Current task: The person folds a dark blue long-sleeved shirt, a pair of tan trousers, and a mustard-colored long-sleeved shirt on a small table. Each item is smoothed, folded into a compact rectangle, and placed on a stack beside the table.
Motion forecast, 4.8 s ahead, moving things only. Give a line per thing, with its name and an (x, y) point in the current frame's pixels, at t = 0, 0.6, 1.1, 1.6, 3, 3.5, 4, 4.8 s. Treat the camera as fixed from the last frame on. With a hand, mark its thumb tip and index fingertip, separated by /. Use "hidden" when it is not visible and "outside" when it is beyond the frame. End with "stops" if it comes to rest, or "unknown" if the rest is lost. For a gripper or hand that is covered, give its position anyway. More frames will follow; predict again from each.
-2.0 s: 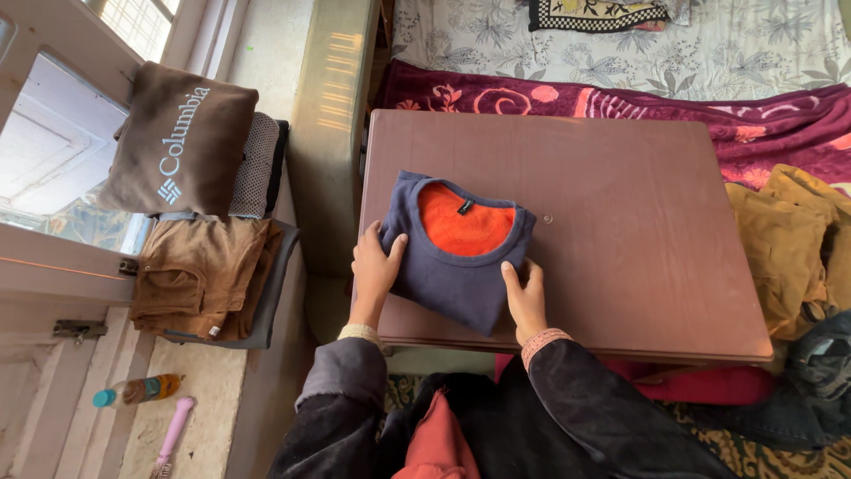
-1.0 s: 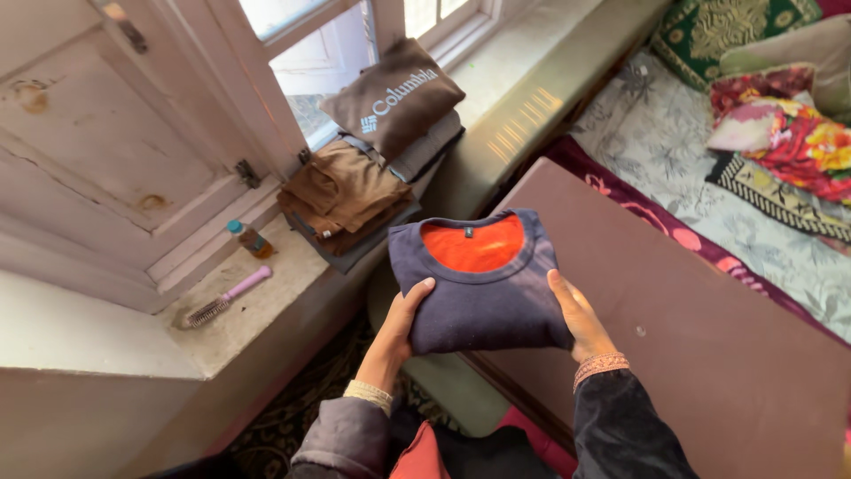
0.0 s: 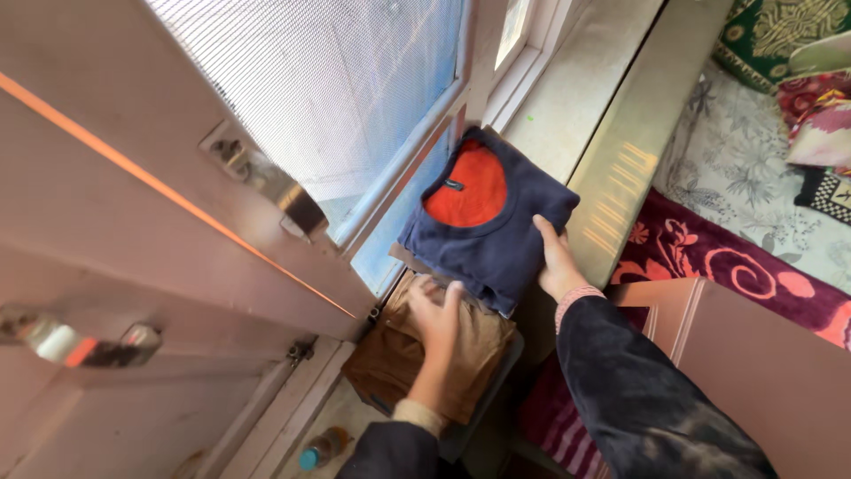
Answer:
left hand: (455, 278)/(428, 264) (495, 270)/(470, 226) (553, 299)/(531, 247) outside outside outside outside outside
right hand: (537, 219)/(543, 213) (500, 233)/(503, 203) (592, 321)/(620, 281) outside outside outside outside outside

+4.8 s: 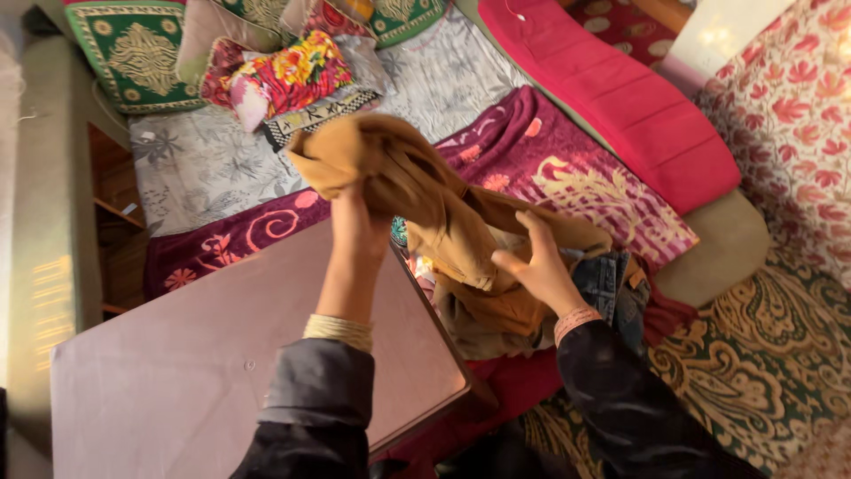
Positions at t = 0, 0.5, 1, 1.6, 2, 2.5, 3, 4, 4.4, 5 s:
tan trousers: (425, 193) (138, 134) (229, 338) (267, 341) (254, 356) (230, 390) (251, 380) (221, 368) (214, 370) (206, 375)
left hand: (358, 156)/(359, 132) outside (198, 348)/(189, 328) (220, 410)/(163, 408) (207, 474)/(197, 461) outside outside (203, 408)/(193, 410) (203, 405)/(194, 411) (137, 425)/(127, 434)
right hand: (491, 257)/(513, 211) (392, 196)/(393, 177) (285, 340)/(276, 342) (352, 328)/(341, 328) (333, 355)/(327, 327) (339, 353)/(343, 335) (331, 370)/(335, 336) (219, 416)/(208, 392) stops

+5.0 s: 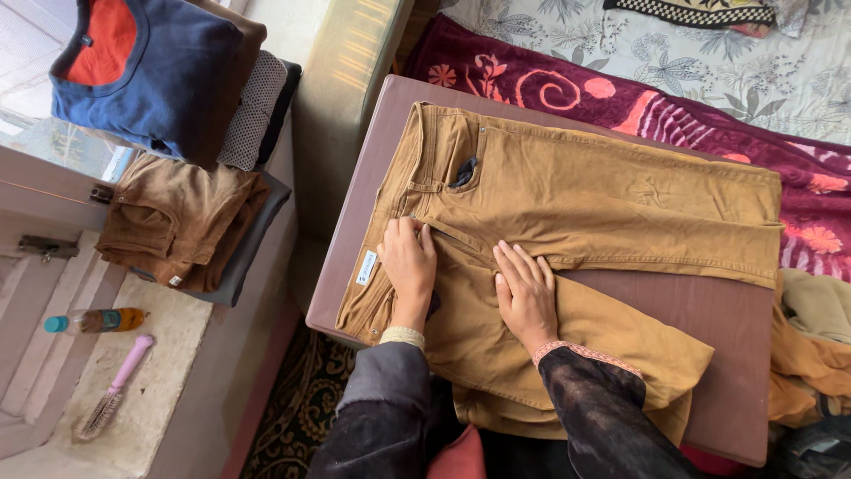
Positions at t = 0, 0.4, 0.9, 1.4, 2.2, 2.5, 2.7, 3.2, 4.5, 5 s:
tan trousers: (539, 246) (556, 260) (545, 248) (582, 261) (548, 256) (575, 242) (593, 241) (629, 248) (567, 227) (551, 216)
left hand: (428, 226)/(418, 226) (422, 274)/(384, 253) (438, 242)/(419, 207) (454, 264)/(420, 234) (408, 273)/(406, 280) (397, 222)/(405, 213) (407, 204)/(412, 193) (383, 232)/(383, 214) (499, 213)/(495, 173) (466, 154)/(440, 117)
right hand: (499, 277)/(498, 248) (510, 277)/(511, 249) (664, 356)/(676, 349) (806, 359)/(821, 375) (641, 386)/(681, 340) (611, 386)/(611, 344) (749, 390)/(751, 361) outside (618, 311)/(641, 276) (661, 299)/(678, 271)

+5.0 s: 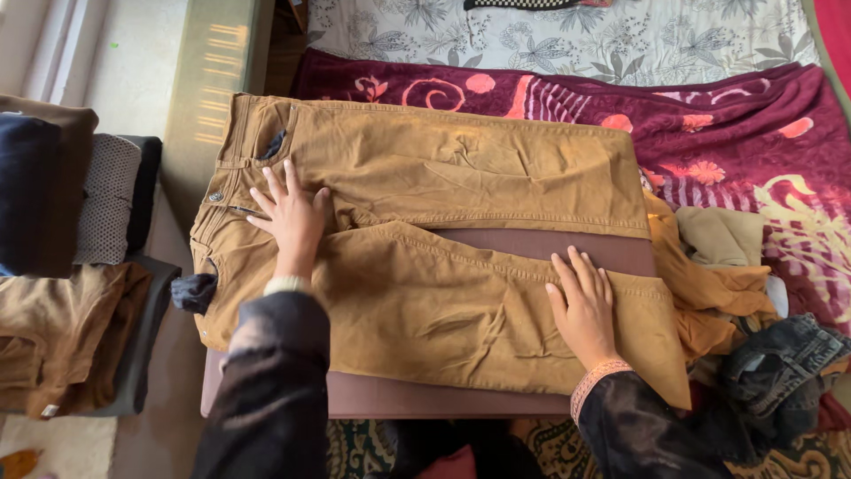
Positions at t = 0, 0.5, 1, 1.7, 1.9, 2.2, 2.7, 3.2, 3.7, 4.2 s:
tan trousers: (425, 233) (428, 237) (436, 254) (442, 275) (439, 268) (442, 255) (435, 242) (392, 249) (433, 340) (451, 345)
left hand: (328, 191)/(288, 161) (247, 309)/(189, 326) (250, 378)/(186, 370) (349, 323)/(310, 293) (368, 290)/(331, 257) (368, 273)/(328, 244) (351, 270)/(312, 241) (342, 272)/(298, 245) (234, 404)/(250, 371) (247, 390)/(204, 393)
right hand: (549, 288)/(557, 257) (605, 273)/(608, 269) (652, 272)/(655, 267) (471, 345)/(485, 296) (476, 324)/(488, 278) (514, 271)/(519, 241) (408, 145)/(411, 117) (335, 150)/(333, 139) (339, 440)/(319, 406) (478, 389)/(481, 369)

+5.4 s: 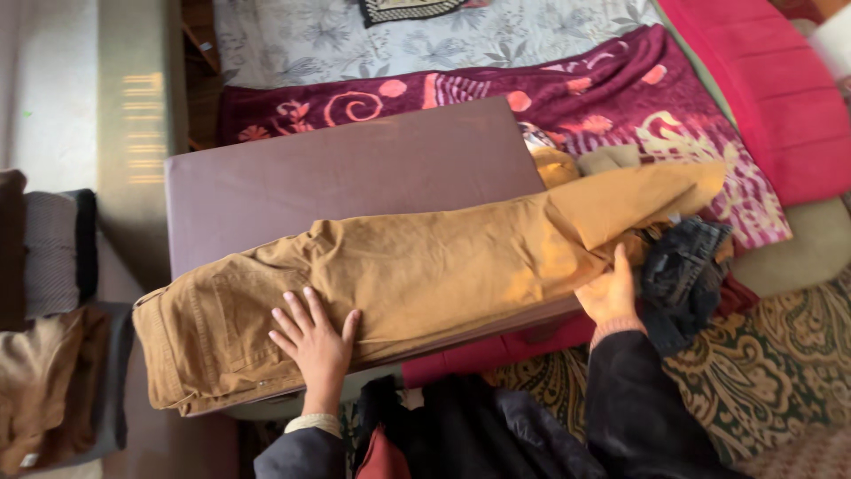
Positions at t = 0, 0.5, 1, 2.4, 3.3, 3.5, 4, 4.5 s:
tan trousers: (412, 279) (391, 293) (401, 283) (359, 296) (341, 312) (340, 313) (328, 311) (321, 305)
left hand: (357, 312)/(305, 289) (406, 300)/(383, 268) (543, 304)/(528, 259) (336, 307)/(366, 287) (313, 352)/(302, 342) (310, 346)/(305, 346) (263, 333)/(236, 331) (346, 315)/(309, 296)
right hand: (612, 250)/(592, 239) (607, 268)/(595, 282) (618, 253)/(584, 251) (475, 316)/(468, 301) (492, 277)/(493, 255) (494, 276)/(496, 253) (453, 302)/(447, 260) (429, 291)/(417, 261)

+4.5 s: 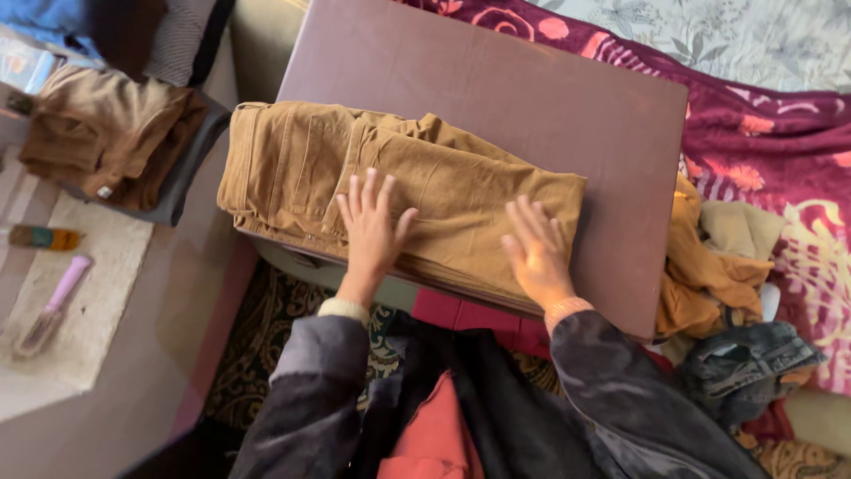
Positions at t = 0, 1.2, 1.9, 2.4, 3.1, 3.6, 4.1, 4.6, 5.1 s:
tan trousers: (406, 200) (411, 198) (409, 203) (408, 218) (389, 215) (388, 223) (399, 223) (414, 226) (296, 169)
left hand: (421, 221)/(399, 185) (481, 238)/(469, 224) (476, 217)/(468, 165) (389, 206)/(366, 163) (277, 242)/(282, 230) (315, 263)/(307, 227) (390, 242)/(378, 198) (404, 223)/(400, 191) (311, 238)/(349, 226)
right hand: (509, 242)/(514, 208) (497, 284)/(523, 273) (494, 223)/(513, 187) (488, 241)/(506, 206) (394, 277)/(390, 250) (397, 275)/(395, 244) (535, 259)/(570, 235) (561, 243)/(566, 213) (216, 171)/(255, 109)

